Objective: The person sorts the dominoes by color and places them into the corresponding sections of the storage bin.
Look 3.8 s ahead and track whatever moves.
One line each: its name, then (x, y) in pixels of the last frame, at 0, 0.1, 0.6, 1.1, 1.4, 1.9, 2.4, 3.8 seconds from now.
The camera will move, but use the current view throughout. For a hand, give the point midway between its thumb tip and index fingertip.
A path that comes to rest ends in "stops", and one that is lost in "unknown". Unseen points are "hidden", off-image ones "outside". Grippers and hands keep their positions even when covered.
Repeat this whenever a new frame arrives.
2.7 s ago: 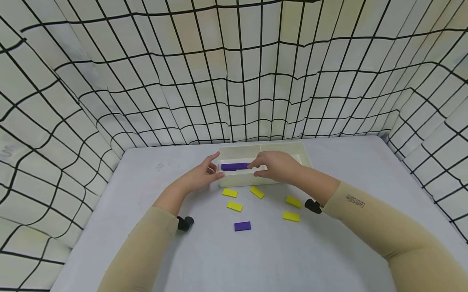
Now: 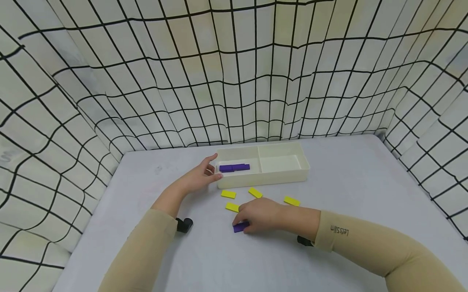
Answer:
purple domino: (241, 227) (241, 226) (242, 213) (244, 186) (244, 175) (237, 166) (232, 165) (228, 167)
right hand: (230, 228) (230, 228) (232, 216) (233, 189) (234, 178) (227, 169) (222, 167) (226, 166)

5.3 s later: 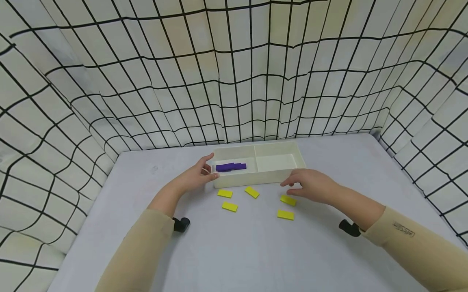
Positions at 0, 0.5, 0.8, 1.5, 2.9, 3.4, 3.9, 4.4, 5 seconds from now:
yellow domino: (288, 200) (288, 200) (287, 200) (288, 196) (278, 161) (272, 156) (268, 159) (267, 162) (264, 161)
right hand: (275, 192) (278, 200) (277, 202) (278, 198) (269, 163) (262, 158) (258, 161) (257, 162) (254, 163)

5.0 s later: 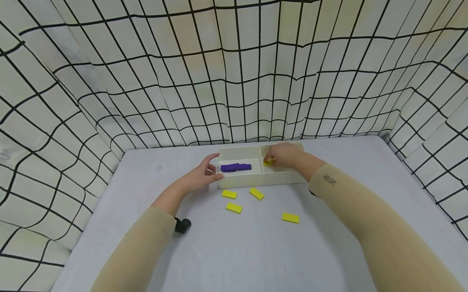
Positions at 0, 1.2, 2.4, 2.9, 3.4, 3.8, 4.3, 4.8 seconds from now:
yellow domino: (290, 217) (290, 217) (290, 217) (290, 217) (289, 217) (288, 209) (291, 184) (288, 166)
right hand: (259, 164) (273, 168) (277, 215) (278, 219) (278, 218) (278, 211) (282, 187) (278, 168)

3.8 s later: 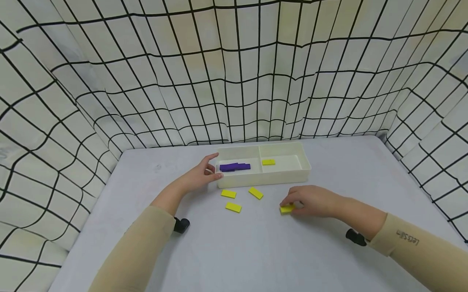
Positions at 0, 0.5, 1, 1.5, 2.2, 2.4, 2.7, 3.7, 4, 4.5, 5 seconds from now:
yellow domino: (287, 208) (290, 183) (287, 165) (282, 161) stops
right hand: (277, 210) (281, 186) (277, 167) (272, 163) (273, 161) (273, 162) (273, 162) (276, 167) (277, 171) (270, 180) (259, 193)

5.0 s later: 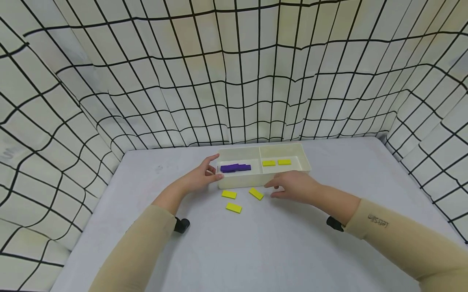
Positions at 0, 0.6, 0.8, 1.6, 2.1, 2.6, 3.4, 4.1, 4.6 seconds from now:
yellow domino: (256, 194) (256, 193) (256, 194) (257, 195) (262, 190) (273, 173) (276, 164) (270, 168) (268, 167)
right hand: (259, 193) (247, 197) (245, 197) (246, 198) (252, 193) (264, 178) (267, 165) (261, 169) (260, 167)

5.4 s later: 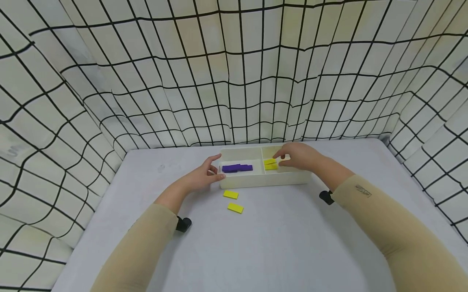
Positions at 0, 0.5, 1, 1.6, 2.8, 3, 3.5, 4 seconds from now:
yellow domino: (235, 208) (235, 208) (235, 208) (235, 208) (234, 208) (234, 208) (237, 204) (247, 196)
right hand: (268, 163) (273, 165) (267, 181) (248, 200) (223, 210) (223, 210) (225, 206) (235, 198)

